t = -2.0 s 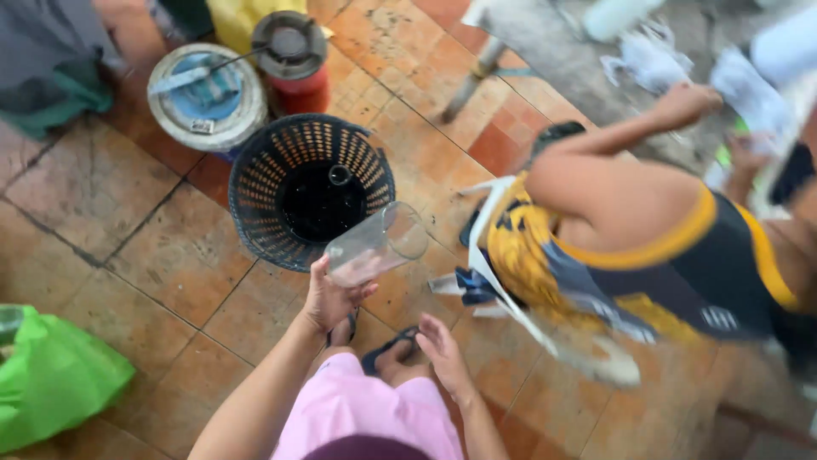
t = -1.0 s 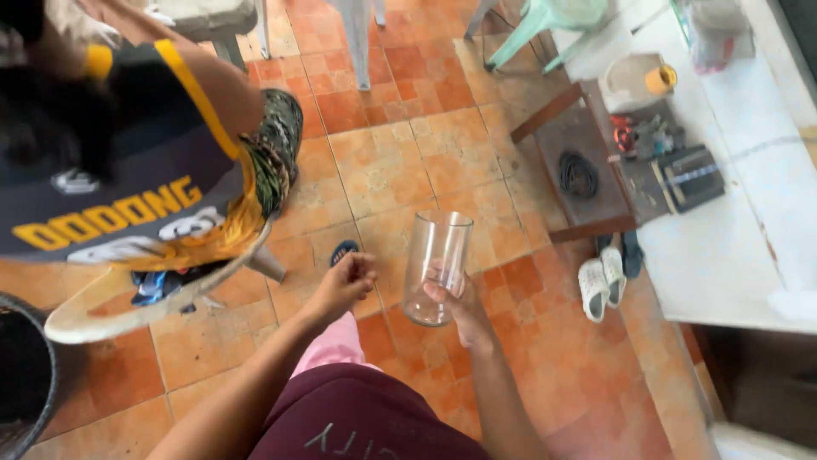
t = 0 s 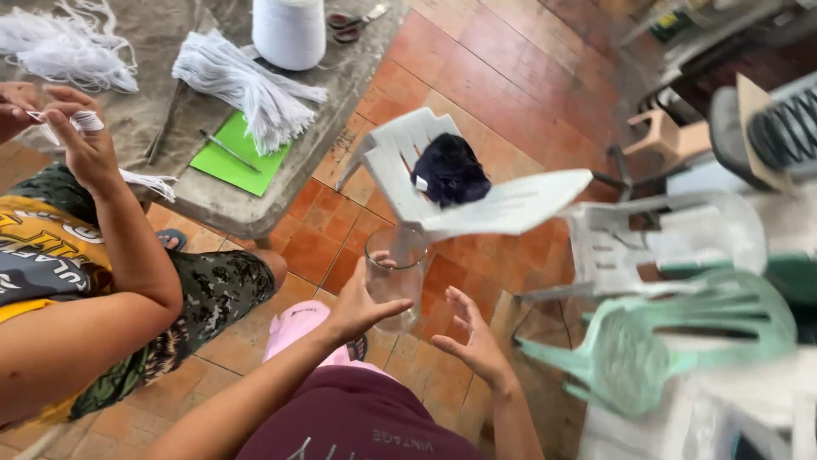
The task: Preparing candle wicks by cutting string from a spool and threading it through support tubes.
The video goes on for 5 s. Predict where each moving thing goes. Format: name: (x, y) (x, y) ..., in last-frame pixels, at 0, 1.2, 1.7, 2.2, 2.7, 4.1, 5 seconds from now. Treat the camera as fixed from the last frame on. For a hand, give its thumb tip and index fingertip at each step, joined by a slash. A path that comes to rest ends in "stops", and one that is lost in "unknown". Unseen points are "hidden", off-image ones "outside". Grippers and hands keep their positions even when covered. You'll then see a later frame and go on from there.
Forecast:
empty clear glass: (394, 277) (289, 40) outside outside stops
large spool of white string: (288, 31) outside (274, 7) stops
red and black scissors: (354, 23) (354, 23) (355, 17) (382, 13) (384, 10) (382, 30) (382, 30)
left hand: (410, 302)/(388, 254) (319, 32)/(267, 9) outside outside (391, 11)/outside (345, 50)/(332, 41) outside
right hand: (430, 333)/(447, 287) outside (354, 31)/(342, 5) (385, 25)/(370, 1) outside outside outside

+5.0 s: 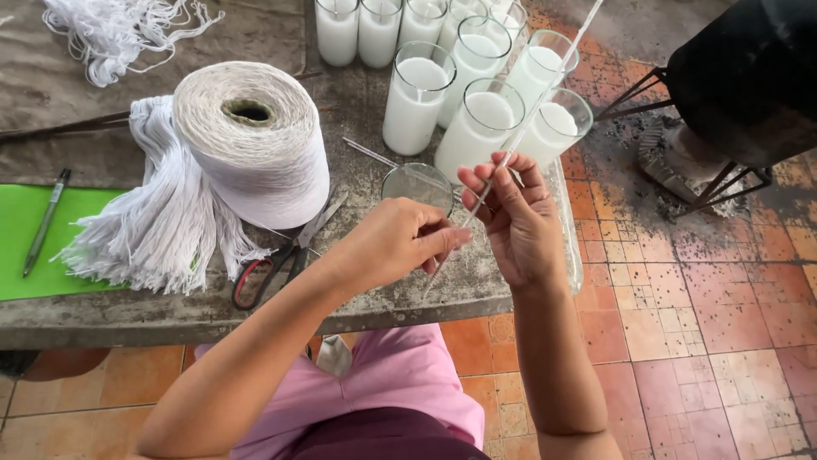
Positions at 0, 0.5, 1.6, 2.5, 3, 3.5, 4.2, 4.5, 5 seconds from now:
long stiff white wick: (513, 147) (496, 87) (463, 99) (425, 119) (414, 134) (412, 135) (406, 125) (411, 127) (414, 124)
left hand: (459, 229)/(454, 251) (463, 135)/(448, 100) (443, 151)/(436, 159) (407, 202)/(403, 206) (387, 188)/(395, 202) (388, 179)/(399, 199) (392, 189)/(401, 198) stops
right hand: (503, 173)/(500, 159) (463, 127)/(466, 117) (436, 178)/(439, 163) (437, 125)/(439, 122) (446, 132)/(458, 126) (443, 130)/(456, 130) (499, 180)/(501, 155) (458, 223)/(459, 192) (415, 268)/(423, 228)

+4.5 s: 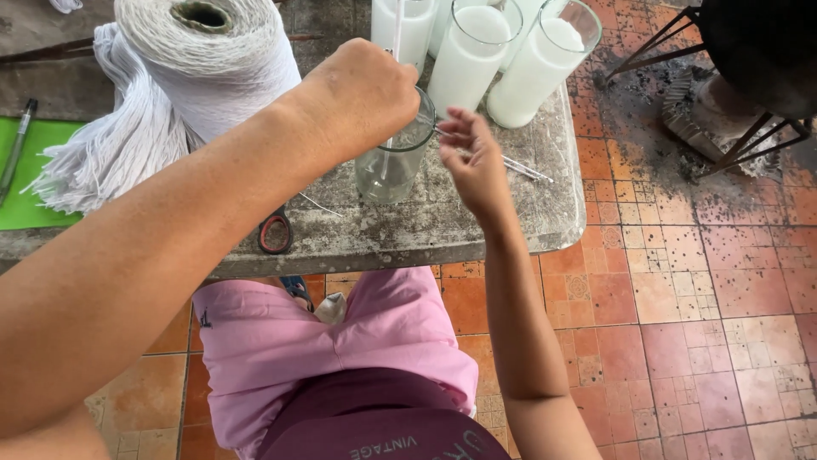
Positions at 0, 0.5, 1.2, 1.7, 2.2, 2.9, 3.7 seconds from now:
long stiff white wick: (397, 51) (399, 48) (402, 50) (505, 29) (604, 8) (568, 14) (391, 93)
left hand: (360, 104)/(371, 121) (367, 106)/(377, 124) (366, 108)/(377, 126) (439, 49)/(448, 58) (550, 65)/(539, 73) (533, 48)/(533, 72) (399, 90)/(423, 86)
right hand: (442, 149)/(444, 116) (398, 202)/(408, 161) (451, 167)/(446, 117) (495, 188)/(480, 166) (523, 170)/(520, 143) (507, 163)/(524, 127) (498, 125)/(503, 84)

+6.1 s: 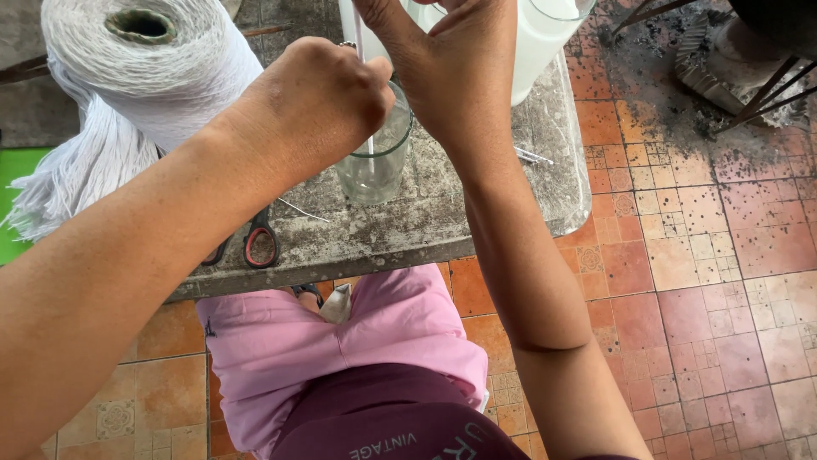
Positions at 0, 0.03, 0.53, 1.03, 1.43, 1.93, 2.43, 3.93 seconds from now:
long stiff white wick: (361, 54) (362, 54) (361, 55) (357, 52) (233, 60) (56, 258) (164, 228) (277, 177)
left hand: (336, 97)/(350, 121) (338, 98)/(351, 121) (330, 100)/(345, 124) (327, 97)/(341, 122) (188, 58)/(167, 102) (245, 241)/(244, 245) (335, 237)/(332, 231) (243, 279)/(227, 224)

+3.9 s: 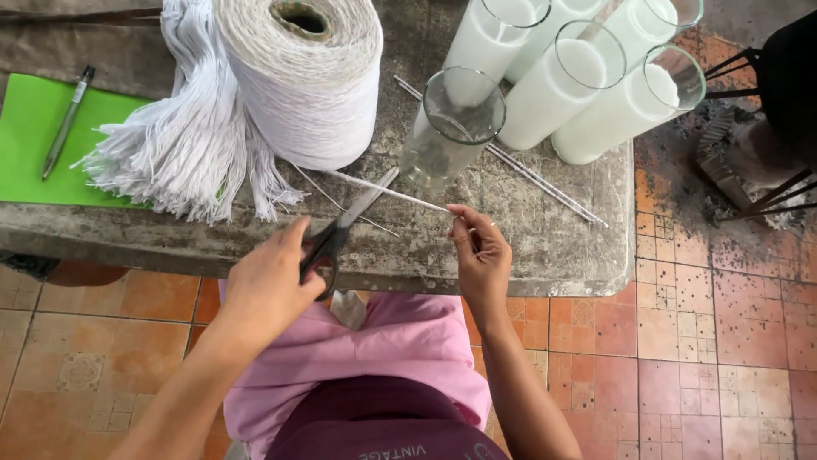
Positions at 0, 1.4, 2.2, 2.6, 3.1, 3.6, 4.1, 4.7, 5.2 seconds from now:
red and black scissors: (341, 227) (401, 271) (435, 221) (447, 215) stops
long stiff white wick: (389, 192) (339, 220) (398, 198) stops
short white wick piece: hidden hidden (470, 261) (475, 237) (464, 100) (446, 137) stops
left hand: (310, 275)/(304, 217) (400, 304)/(383, 301) (420, 241)/(427, 227) (494, 216)/(490, 211) (483, 86)/(469, 80) (458, 116)/(453, 118) stops
right hand: (459, 221)/(450, 210) (449, 238)/(453, 242) (497, 223)/(493, 209) (458, 259)/(463, 248) (512, 224)/(518, 204) (506, 230)/(507, 216) (504, 231)/(503, 219) (496, 233)/(495, 221) (495, 234)/(493, 221)

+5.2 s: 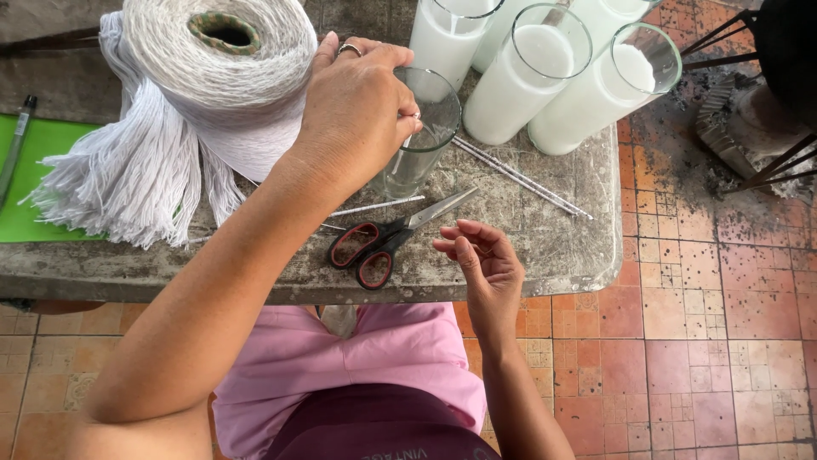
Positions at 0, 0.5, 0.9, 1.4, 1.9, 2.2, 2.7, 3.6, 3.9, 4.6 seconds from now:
long stiff white wick: (368, 206) (368, 206) (368, 206) (368, 206) (368, 206) (368, 206) (368, 206) (481, 254) (630, 137) (497, 138)
short white wick piece: (403, 147) (402, 150) (400, 149) (402, 148) (402, 152) (412, 119) (489, 215) (474, 266) (542, 252) (484, 245)
left hand: (418, 125)/(412, 126) (418, 126)/(413, 129) (412, 124)/(412, 126) (418, 131)/(410, 130) (418, 129)/(411, 131) (415, 122)/(410, 117) (393, 230)/(400, 214) (481, 216)/(477, 225) (446, 176)/(355, 112) (416, 150)/(342, 89)
right hand: (461, 242)/(459, 228) (453, 186)/(454, 150) (423, 146)/(406, 117) (450, 154)/(449, 110) (481, 168)/(470, 131) (483, 177)/(476, 144) (466, 248)/(446, 245) (471, 279)/(458, 264) (518, 282)/(511, 250) (471, 284)/(455, 256)

